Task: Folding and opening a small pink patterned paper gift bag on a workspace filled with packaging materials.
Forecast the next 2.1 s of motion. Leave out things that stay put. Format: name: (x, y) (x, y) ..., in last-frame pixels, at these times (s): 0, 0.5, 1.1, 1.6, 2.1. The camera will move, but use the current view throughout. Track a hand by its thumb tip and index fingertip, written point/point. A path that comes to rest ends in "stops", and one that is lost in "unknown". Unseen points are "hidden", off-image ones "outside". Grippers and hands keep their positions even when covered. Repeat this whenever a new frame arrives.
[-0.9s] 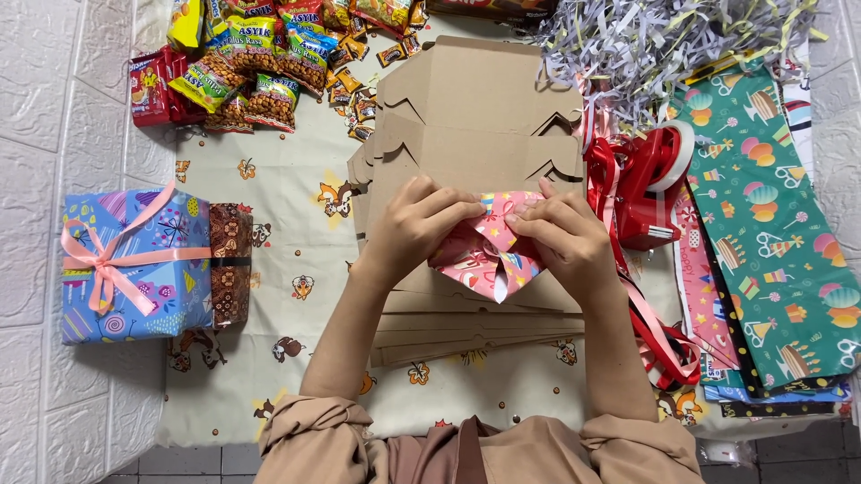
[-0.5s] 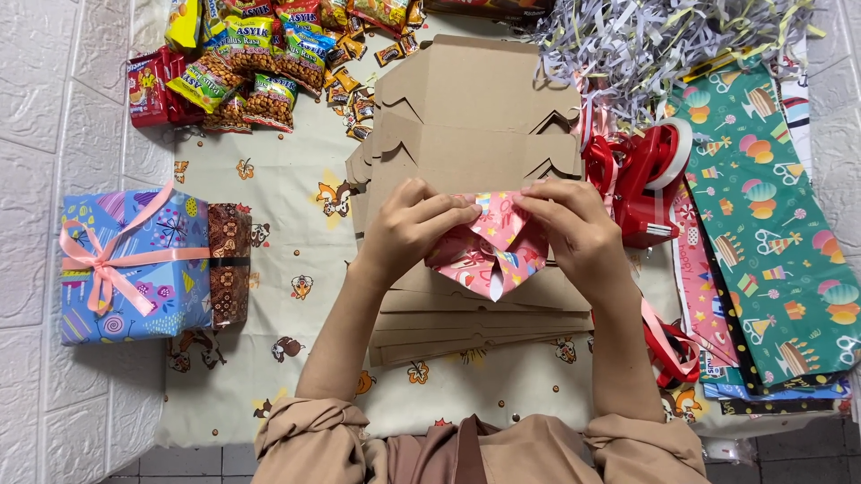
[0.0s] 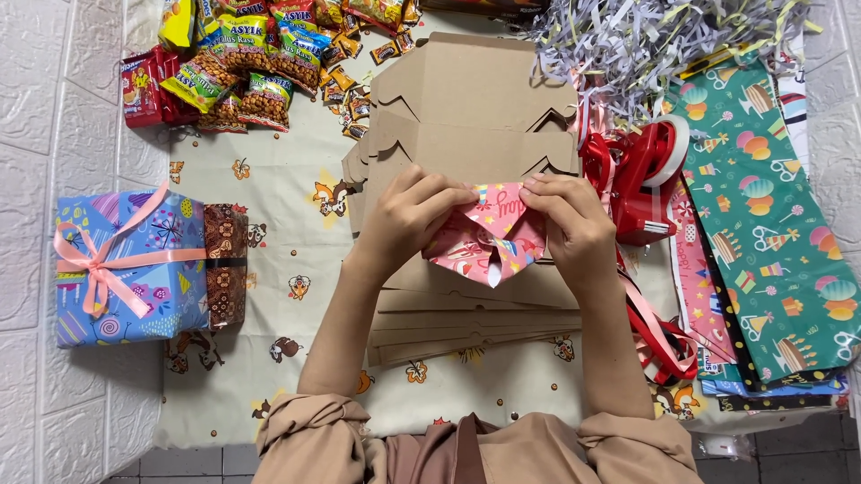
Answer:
left hand: (457, 193)/(471, 199) (440, 196)/(457, 203) (460, 216)/(476, 212) (463, 224)/(477, 215) (463, 247)/(487, 237)
right hand: (539, 191)/(521, 197) (542, 187)/(521, 192) (541, 194)/(522, 202) (503, 323)/(512, 261) (510, 267)/(496, 273)

